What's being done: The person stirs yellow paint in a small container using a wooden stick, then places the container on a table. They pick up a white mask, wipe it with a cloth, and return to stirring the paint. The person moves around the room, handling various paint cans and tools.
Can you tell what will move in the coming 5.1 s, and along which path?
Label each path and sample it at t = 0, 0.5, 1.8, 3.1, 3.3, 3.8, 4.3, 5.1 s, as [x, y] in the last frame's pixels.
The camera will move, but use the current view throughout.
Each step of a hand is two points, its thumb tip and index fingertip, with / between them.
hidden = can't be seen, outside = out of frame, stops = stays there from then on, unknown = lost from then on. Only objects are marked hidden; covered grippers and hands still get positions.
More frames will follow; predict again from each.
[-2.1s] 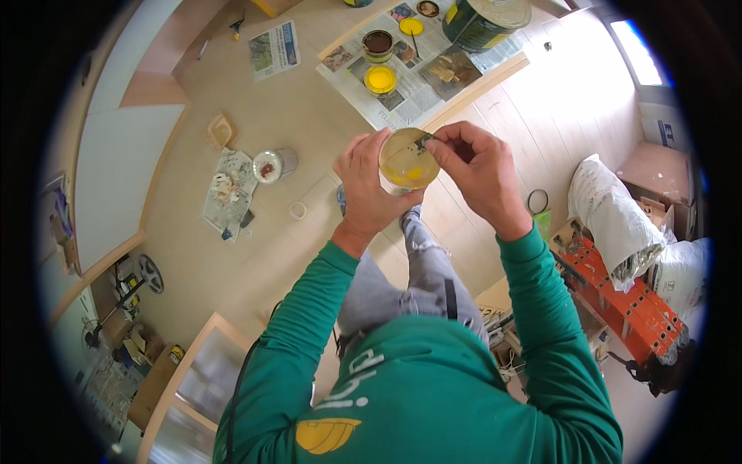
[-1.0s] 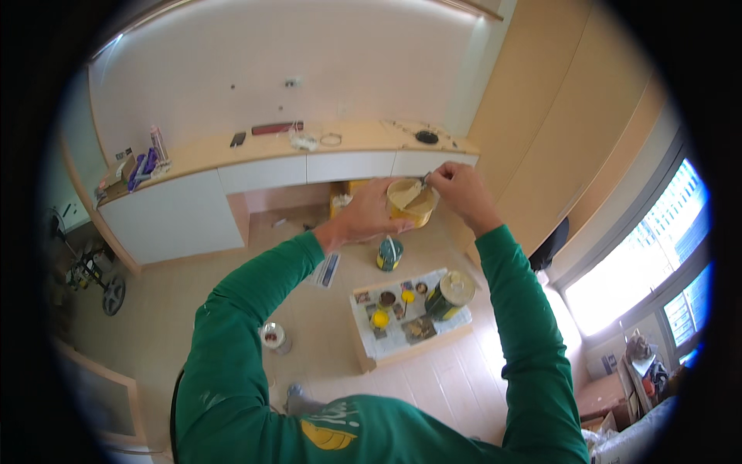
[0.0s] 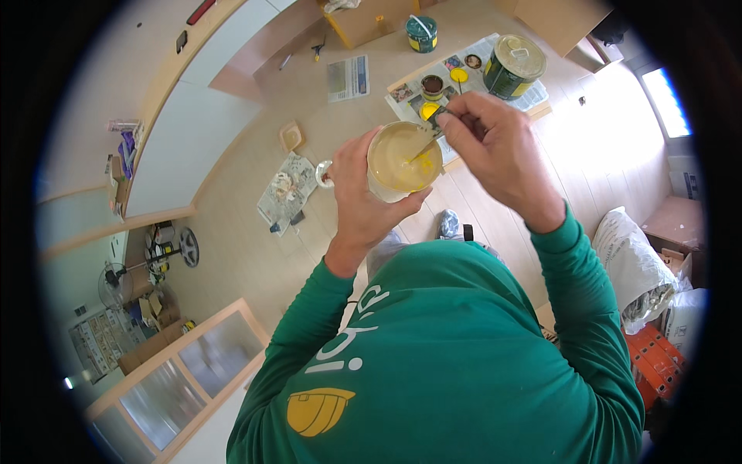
small cup of beige-yellow paint: [405, 160] [428, 177] [434, 177] [440, 190] [444, 193] [453, 192] stops
flat stirring blade: [427, 139] [444, 150] [449, 151] [449, 182] [463, 165] [468, 188] [479, 174] [467, 170]
left hand: [421, 190]/[383, 130] [442, 205]/[410, 152] [448, 205]/[417, 152] [449, 218]/[425, 165] [450, 220]/[430, 168] [460, 221]/[440, 165] [461, 218]/[437, 163] [455, 217]/[436, 165]
right hand: [448, 126]/[454, 126] [468, 140]/[474, 144] [471, 139]/[479, 142] [468, 171]/[473, 168] [487, 159]/[491, 156] [492, 172]/[499, 173] [490, 163]/[492, 163] [492, 166]/[496, 166]

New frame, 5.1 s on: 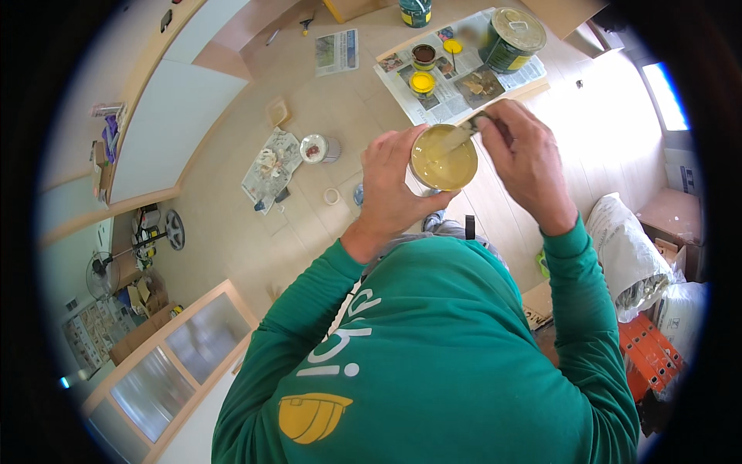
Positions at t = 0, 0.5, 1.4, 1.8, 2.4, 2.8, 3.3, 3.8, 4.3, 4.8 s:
small cup of beige-yellow paint: [443, 159] [441, 166] [449, 171] [449, 172] [452, 170] [453, 171] [451, 174] [448, 170] [457, 169] [459, 168]
flat stirring blade: [461, 133] [447, 149] [454, 155] [462, 140] [460, 138] [480, 146] [456, 157] [482, 156] [466, 141] [492, 156]
left hand: [447, 187]/[427, 128] [444, 194]/[426, 135] [450, 199]/[435, 139] [449, 198]/[434, 139] [455, 197]/[439, 137] [455, 199]/[439, 139] [452, 201]/[437, 141] [450, 198]/[433, 138] [455, 195]/[443, 137] [453, 192]/[445, 135]
right hand: [490, 130]/[494, 130] [481, 138]/[486, 138] [489, 147]/[491, 145] [496, 144]/[498, 140] [496, 141]/[499, 138] [499, 144]/[504, 143] [487, 159]/[490, 156] [493, 149]/[497, 146] [502, 144]/[503, 143] [514, 160]/[517, 154]

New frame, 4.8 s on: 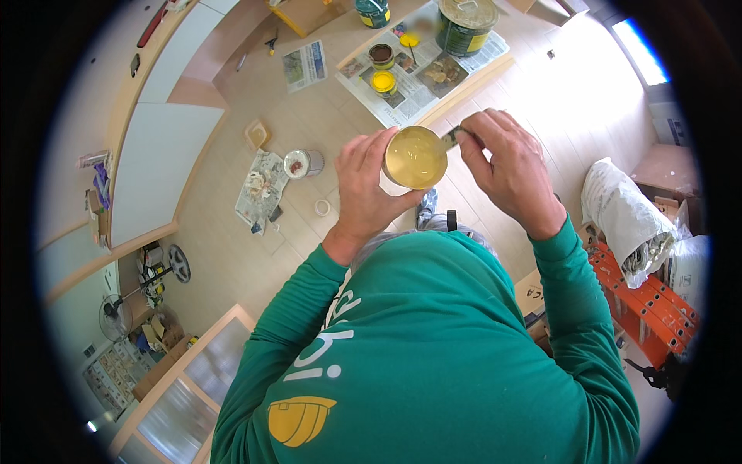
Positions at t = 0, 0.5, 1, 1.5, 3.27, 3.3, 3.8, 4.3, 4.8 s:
small cup of beige-yellow paint: [415, 159] [413, 159] [415, 151] [409, 124] [411, 108] stops
flat stirring blade: [449, 140] [440, 148] [457, 130] [418, 101] stops
left hand: [417, 185]/[394, 129] [417, 185]/[391, 130] [424, 181]/[396, 125] [420, 143]/[396, 110] [307, 257]/[310, 260] [304, 255]/[308, 257] [268, 209]/[274, 211] [264, 185]/[265, 187] [247, 186]/[243, 195]
right hand: [466, 140]/[469, 133] [467, 141]/[469, 143] [477, 129]/[476, 132] [453, 105]/[458, 110] [316, 239]/[328, 239] [315, 237]/[327, 236] [306, 212]/[315, 212] [292, 222]/[294, 220] [304, 230]/[311, 232]

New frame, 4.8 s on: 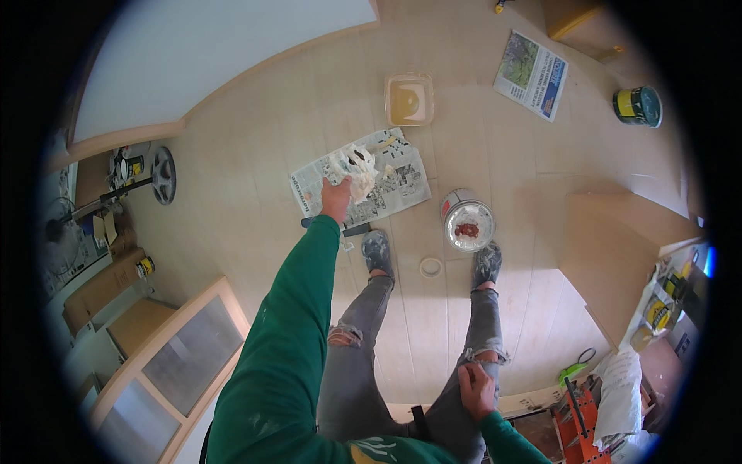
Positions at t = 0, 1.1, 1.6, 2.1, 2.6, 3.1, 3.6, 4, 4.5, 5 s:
stained white rag: [354, 169] [398, 210] [430, 285] [511, 391] [621, 417] [645, 412] [664, 366] [662, 364] [667, 313] [681, 327]
thin dark stick: [677, 288] [677, 288] [677, 288] [677, 288] [677, 288] [677, 288] [677, 288] [677, 288] [677, 288] [674, 273]
paint-stained gray square sheet: [668, 320] [668, 320] [668, 320] [668, 320] [668, 320] [668, 320] [666, 320] [683, 352] [715, 318] [715, 318]
left hand: [345, 174]/[325, 174] [353, 213]/[359, 213] [340, 223]/[340, 227] [284, 365]/[293, 357] [397, 443]/[397, 429] [497, 459]/[493, 446] [674, 310]/[675, 307] [699, 331]/[696, 324] [717, 279]/[716, 258] [632, 320]/[629, 305]
right hand: [462, 371]/[465, 371] [409, 229]/[408, 232] [442, 303]/[438, 307] [497, 393]/[493, 380] [600, 418]/[600, 407] [631, 413]/[626, 406] [646, 376]/[644, 368] [645, 374]/[644, 366] [650, 326]/[645, 321] [666, 279]/[665, 277]

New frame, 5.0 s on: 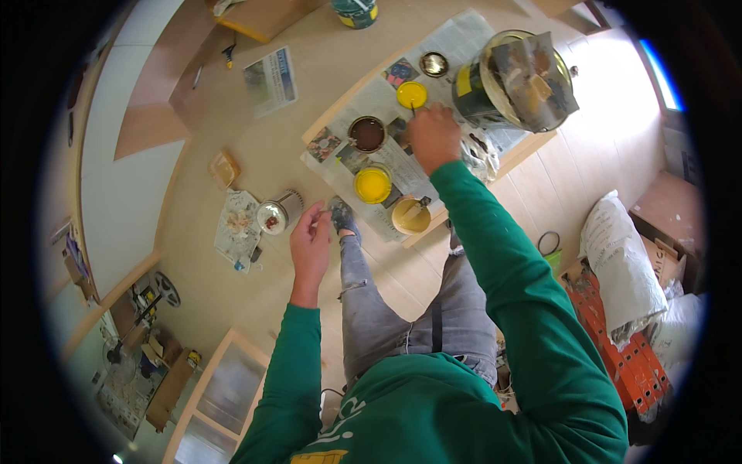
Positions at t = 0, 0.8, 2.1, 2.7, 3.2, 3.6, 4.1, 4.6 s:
stained white rag: [479, 154] [479, 154] [446, 140] [456, 147] [455, 149] stops
thin dark stick: [413, 110] [484, 166] [473, 164] [477, 166] [482, 180] [475, 175] [489, 192] [451, 167]
left hand: [325, 215]/[323, 203] [480, 227]/[479, 203] [440, 161]/[431, 164] [452, 168]/[451, 176] [446, 168]/[445, 175] [449, 167]/[447, 175] [350, 178]/[348, 169] [377, 238]/[379, 236]
right hand: [414, 125]/[421, 122] [491, 182]/[492, 184] [475, 178]/[475, 183] [481, 179]/[480, 187] [490, 197]/[490, 202] [478, 196]/[482, 202] [502, 212]/[496, 209] [465, 172]/[460, 176]

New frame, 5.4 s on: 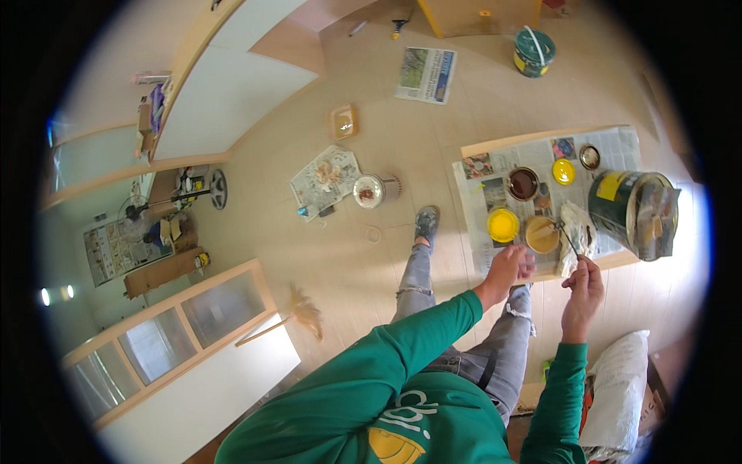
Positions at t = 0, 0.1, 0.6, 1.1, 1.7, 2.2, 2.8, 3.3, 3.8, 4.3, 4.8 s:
thin dark stick: [569, 242] [573, 233] [563, 188] [541, 192] [539, 195] [539, 183] [536, 182] [538, 190] [546, 192] [557, 227] [546, 238]
left hand: [520, 249]/[525, 251] [508, 264]/[510, 264] [426, 324]/[401, 309] [423, 323]/[397, 309] stops
right hand: [583, 263]/[578, 257] [588, 257]/[582, 250] [585, 212]/[582, 203] [552, 198]/[553, 196] [553, 197]/[552, 199] [542, 191]/[544, 192] [542, 189]/[542, 190] [545, 191]/[544, 192] [557, 195]/[556, 198] [580, 237]/[570, 238] [558, 251]/[560, 248]

